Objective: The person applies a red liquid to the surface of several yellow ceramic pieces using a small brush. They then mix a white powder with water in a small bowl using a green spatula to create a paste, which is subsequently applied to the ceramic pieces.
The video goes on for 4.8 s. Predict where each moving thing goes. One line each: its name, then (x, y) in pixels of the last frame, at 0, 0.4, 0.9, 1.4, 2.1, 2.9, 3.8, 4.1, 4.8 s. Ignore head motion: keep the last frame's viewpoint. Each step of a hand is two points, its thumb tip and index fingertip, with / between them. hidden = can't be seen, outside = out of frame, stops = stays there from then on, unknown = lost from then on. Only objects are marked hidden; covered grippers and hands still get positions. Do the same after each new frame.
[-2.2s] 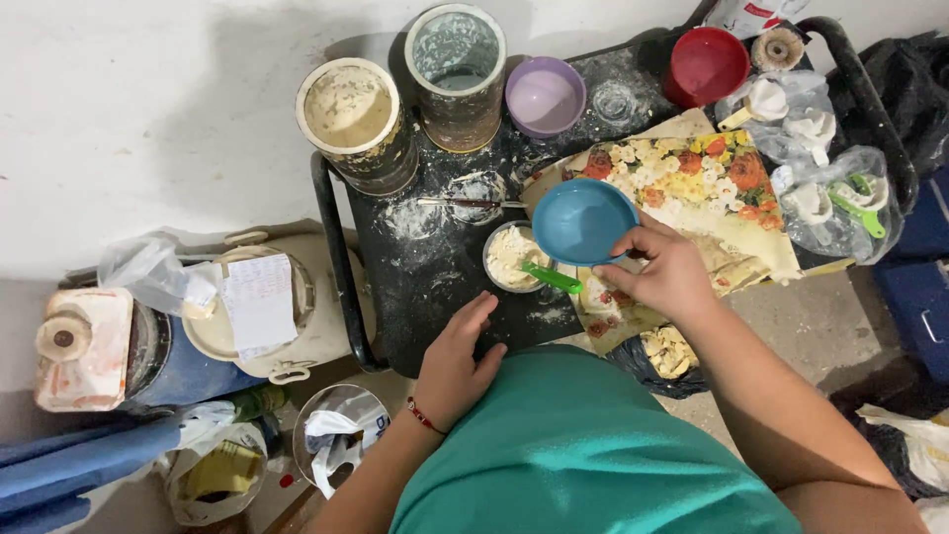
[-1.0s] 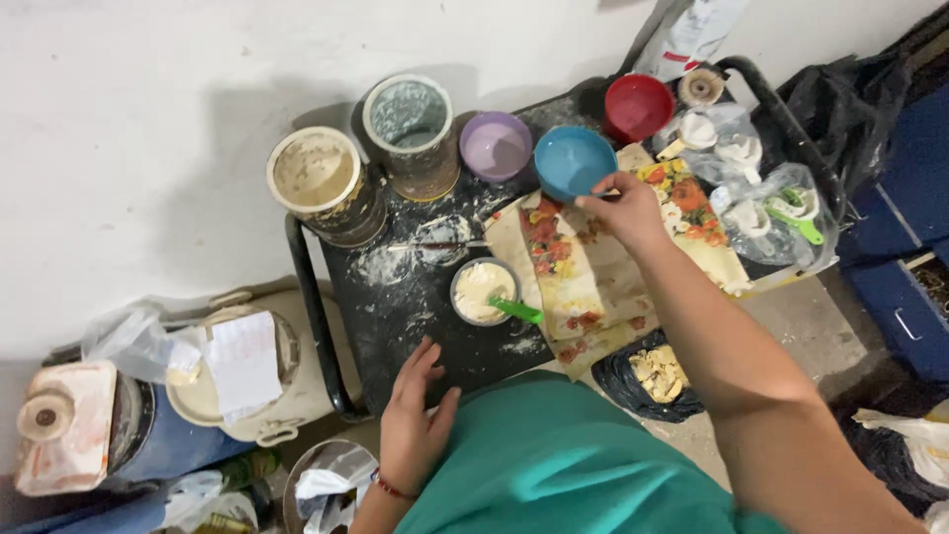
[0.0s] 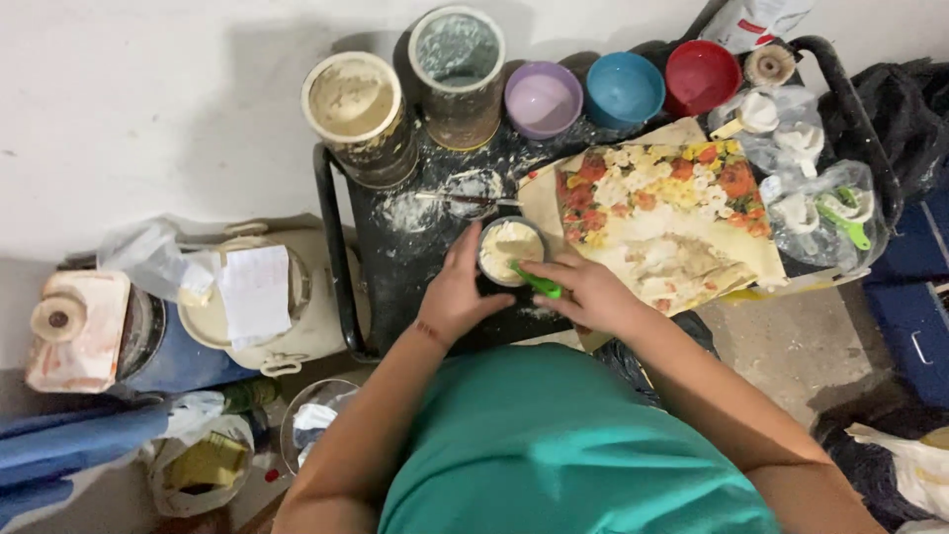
green spatula: (538, 280) (538, 249) (536, 246) (531, 246) (545, 245) (530, 265) (549, 252) (525, 247) (541, 235)
left hand: (515, 299)/(479, 219) (523, 290)/(492, 217) (519, 289)/(489, 219) (517, 286)/(492, 224) (517, 288)/(492, 223) (521, 285)/(498, 230) (517, 288)/(493, 222) stops
right hand: (535, 299)/(520, 265) (533, 257)/(525, 246) (518, 256)/(507, 249) (514, 254)/(504, 249) (527, 251)/(521, 245) (515, 274)/(510, 266) (534, 256)/(530, 250) (504, 253)/(502, 247) (523, 243)/(518, 235)

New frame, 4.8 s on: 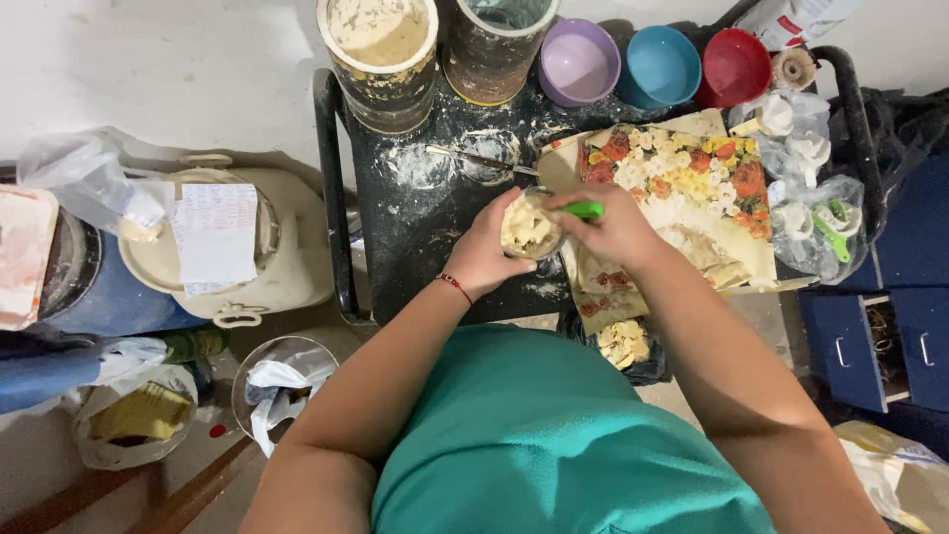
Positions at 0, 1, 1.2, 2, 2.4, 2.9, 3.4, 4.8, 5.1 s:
blue plastic bowl: (661, 67) (661, 67) (666, 68) (633, 184) (613, 206) (615, 206) (615, 203) (660, 69) (657, 69)
green spatula: (577, 209) (571, 247) stops
left hand: (535, 263)/(517, 188) (537, 288)/(501, 198) (490, 324)/(474, 255) (517, 323)/(509, 266) (517, 328)/(510, 270) (512, 322)/(505, 268) (512, 322)/(504, 266) (472, 340)/(453, 290) (501, 309)/(483, 253)
right hand: (553, 215)/(547, 207) (658, 133)/(682, 95) (647, 109)/(659, 94) (631, 237)/(656, 222) (619, 251)/(641, 238) (623, 251)/(646, 241) (621, 244)/(646, 235) (645, 99)/(671, 104) (661, 164)/(677, 126)

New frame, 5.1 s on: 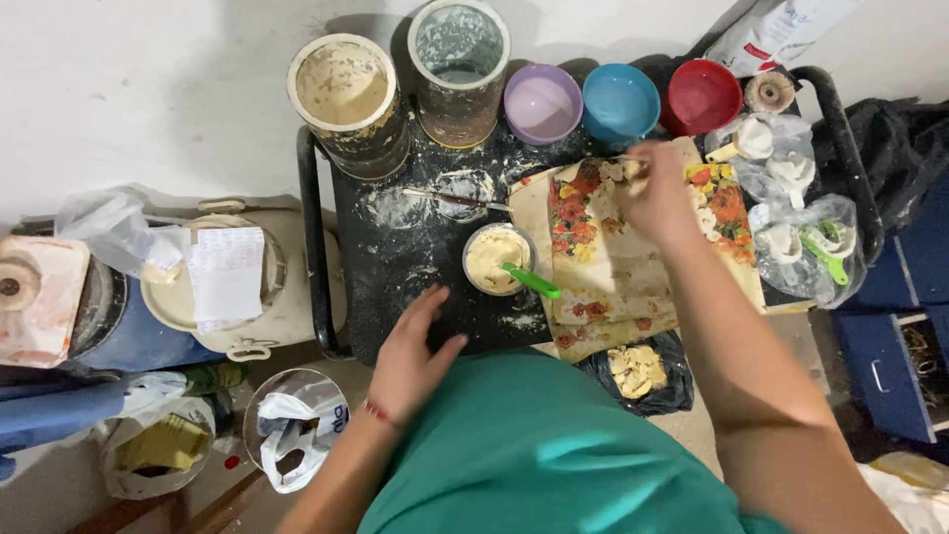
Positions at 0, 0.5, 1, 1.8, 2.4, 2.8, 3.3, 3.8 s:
small gray mixing bowl of paste: (498, 260) (499, 257) (498, 257) (501, 258) (493, 248) (502, 269) (508, 276) (494, 255)
green spatula: (529, 279) (530, 260) (524, 263) (550, 261) (547, 240) (532, 239) (507, 237) (515, 271)
left hand: (465, 341)/(447, 287) (513, 292)/(482, 221) (511, 293)/(482, 219) (509, 293)/(483, 224) (498, 291)/(462, 221) (463, 226)/(510, 232) (489, 249)/(509, 232) (464, 230)/(479, 207)
right hand: (621, 194)/(634, 158) (522, 266)/(509, 252) (507, 270)/(501, 262) (528, 265)/(527, 259) (564, 221)/(559, 223) (518, 264)/(498, 256) (538, 226)/(530, 219) (534, 285)/(546, 282)

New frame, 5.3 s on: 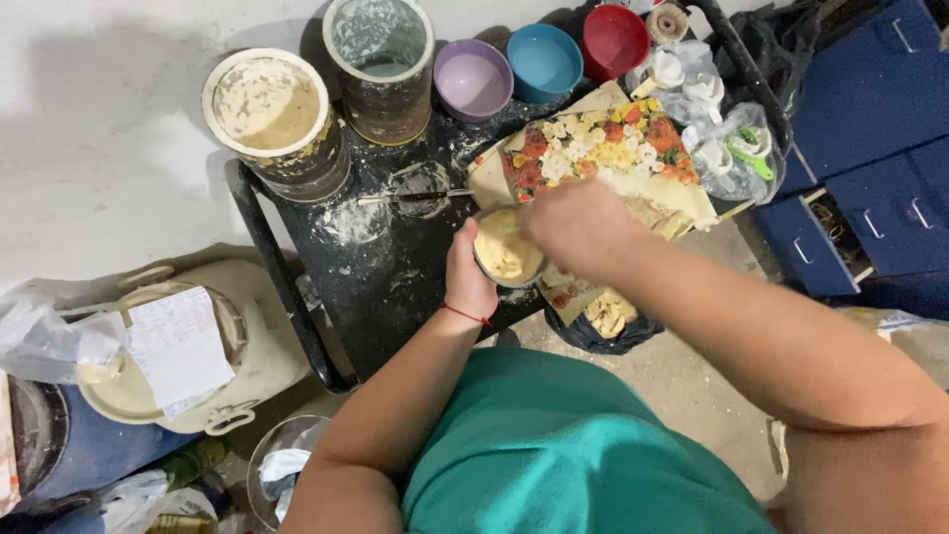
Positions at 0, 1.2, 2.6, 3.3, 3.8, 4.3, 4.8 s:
small gray mixing bowl of paste: (509, 246) (519, 250) (519, 256) (515, 247) (510, 246) (480, 253) (490, 257)
green spatula: hidden (533, 222) hidden (543, 241) (551, 254) (542, 255) (520, 221)
left hand: (474, 219)/(494, 209) (492, 214)/(509, 212) (490, 221)/(505, 224) (478, 215)/(498, 210) (475, 213)/(494, 210) (441, 232)/(458, 215) (473, 289)/(447, 252)
right hand: (542, 241)/(551, 241) (559, 223)/(568, 226) (557, 265)/(570, 267) (572, 245)/(559, 236) (587, 272)/(584, 264) (569, 273)/(555, 285) (534, 256)/(526, 258)

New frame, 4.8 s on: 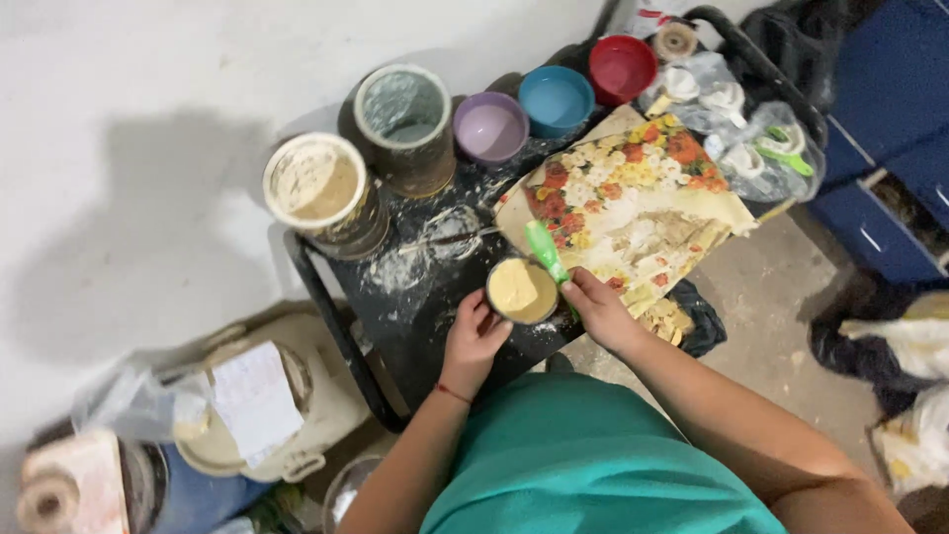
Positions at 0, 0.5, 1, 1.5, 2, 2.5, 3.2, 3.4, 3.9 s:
green spatula: (547, 254) (499, 287) (573, 293) stops
yellow ceramic piece in dark casing: hidden hidden hidden hidden outside outside outside outside (867, 290)
left hand: (510, 323)/(481, 291) (494, 354)/(477, 322) (668, 396)/(669, 374) (945, 396)/(927, 387) outside (946, 226)/(905, 203) outside outside outside
right hand: (565, 286)/(557, 288) (540, 295)/(537, 273) (829, 416)/(826, 405) outside outside outside outside outside (897, 327)/(860, 267)

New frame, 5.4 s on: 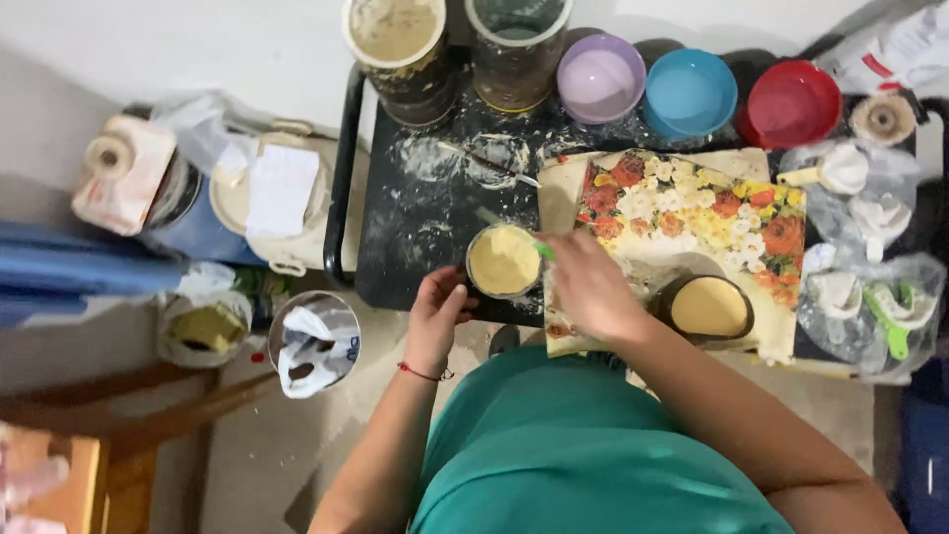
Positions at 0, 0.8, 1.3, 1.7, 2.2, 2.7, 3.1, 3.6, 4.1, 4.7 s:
small gray mixing bowl of paste: (504, 261) (606, 277) (661, 290) (674, 290) (668, 278) (623, 267) (651, 286) (665, 285) (610, 273) (607, 293)
green spatula: (540, 248) (629, 287) (704, 333) (722, 308) (731, 332) (737, 319) (754, 332) (684, 339) (735, 322) (735, 321)
left hand: (462, 288)/(454, 271) (570, 247)/(608, 231) (644, 258)/(645, 238) (657, 257)/(666, 236) (635, 243)/(662, 235) (577, 241)/(608, 236) (621, 252)/(642, 239) (613, 257)/(650, 236) (557, 247)/(592, 230) (556, 268)/(587, 249)
right hand: (554, 267)/(537, 237) (687, 290)/(665, 277) (716, 343)/(735, 362) (741, 315)/(751, 320) (757, 347)/(740, 351) (756, 344)/(758, 328) (776, 356)/(775, 338) (706, 356)/(695, 352) (757, 345)/(758, 324) (757, 339)/(748, 322)

